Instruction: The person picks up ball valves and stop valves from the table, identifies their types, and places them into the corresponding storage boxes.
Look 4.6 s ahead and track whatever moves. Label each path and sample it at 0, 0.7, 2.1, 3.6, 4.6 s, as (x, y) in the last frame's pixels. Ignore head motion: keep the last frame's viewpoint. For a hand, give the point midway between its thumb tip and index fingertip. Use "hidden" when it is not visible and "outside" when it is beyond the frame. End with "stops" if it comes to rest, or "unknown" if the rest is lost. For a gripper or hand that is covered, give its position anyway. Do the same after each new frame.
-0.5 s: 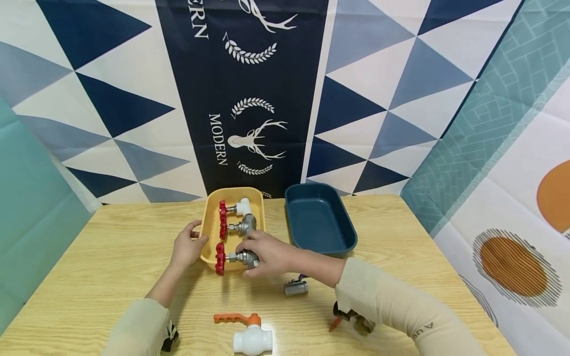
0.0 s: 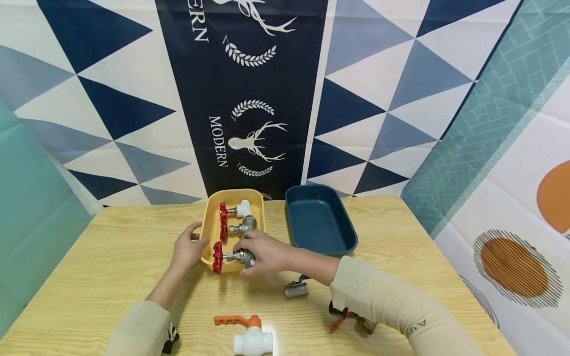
metal stop valve with red handwheel: (236, 256) (235, 251) (234, 241) (232, 242) (231, 245)
right hand: (246, 263) (245, 256) (244, 247) stops

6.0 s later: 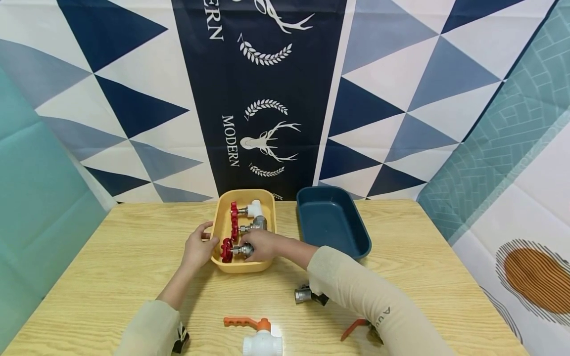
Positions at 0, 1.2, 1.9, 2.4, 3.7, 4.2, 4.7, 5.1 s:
right hand: (252, 255) (255, 255) (256, 254) (258, 253) (291, 232) (307, 230) (336, 221) (359, 212)

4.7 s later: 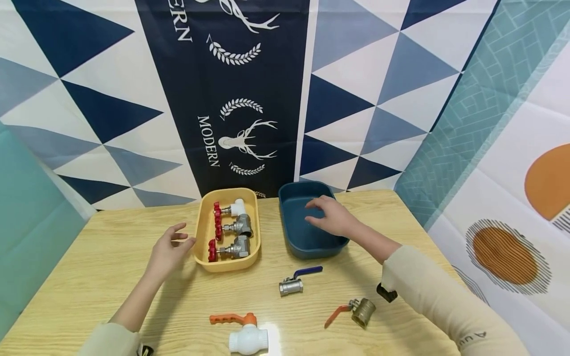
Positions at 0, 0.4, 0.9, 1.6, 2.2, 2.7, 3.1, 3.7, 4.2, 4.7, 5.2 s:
white plastic ball valve with orange lever: (248, 336) (248, 336) (248, 336) (248, 336) (249, 334) (249, 336) (249, 336) (249, 336) (251, 334) (253, 322) (252, 318)
left hand: (199, 231) (204, 235) (233, 255) (264, 305) (267, 333) (267, 334) (265, 335) (264, 341) (265, 340) (265, 328) (263, 322)
right hand: (315, 214) (338, 204) (342, 206) (343, 207) stops

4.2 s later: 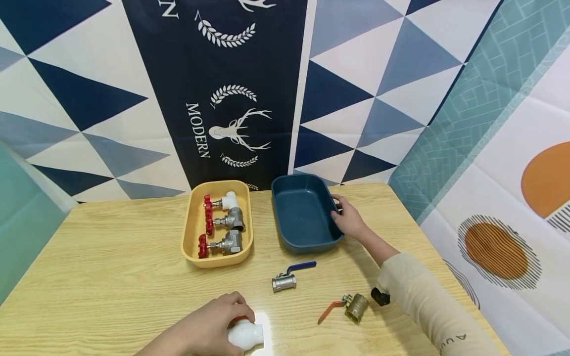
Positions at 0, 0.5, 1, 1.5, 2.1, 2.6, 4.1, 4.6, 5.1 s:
white plastic ball valve with orange lever: (244, 332) (246, 320) (245, 316) (245, 304) (249, 288) (253, 271) (268, 230) (272, 224) (278, 218)
left hand: (259, 340) (259, 328) (256, 322) (258, 309) (262, 292) (266, 275) (282, 234) (285, 228) (290, 224)

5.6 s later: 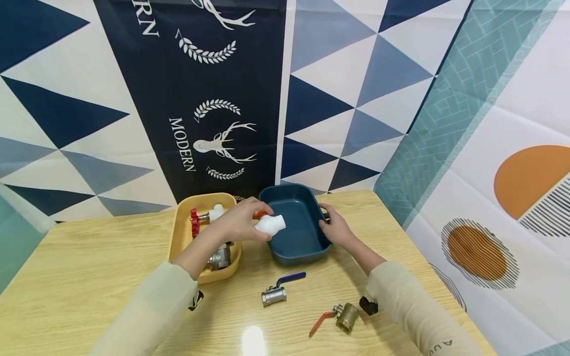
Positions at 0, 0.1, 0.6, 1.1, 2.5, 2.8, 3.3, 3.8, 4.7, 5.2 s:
white plastic ball valve with orange lever: (268, 222) (270, 222) (272, 215) (274, 210) (281, 202) (285, 203) (286, 203) (289, 201) (292, 201) (295, 203)
left hand: (281, 227) (282, 226) (284, 219) (287, 214) (292, 206) (295, 205) (296, 204) (300, 203) (302, 202) (305, 203)

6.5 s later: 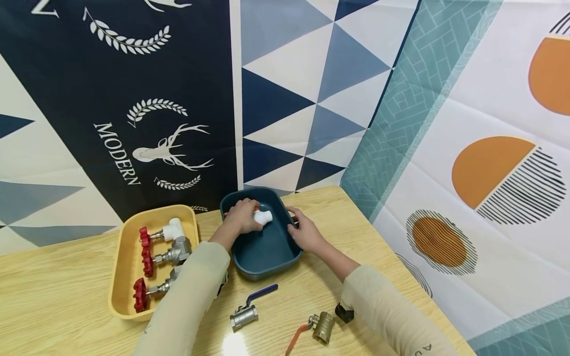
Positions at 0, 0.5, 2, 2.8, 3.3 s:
left hand: (270, 216) (270, 214) (265, 209) (250, 244) (251, 280)

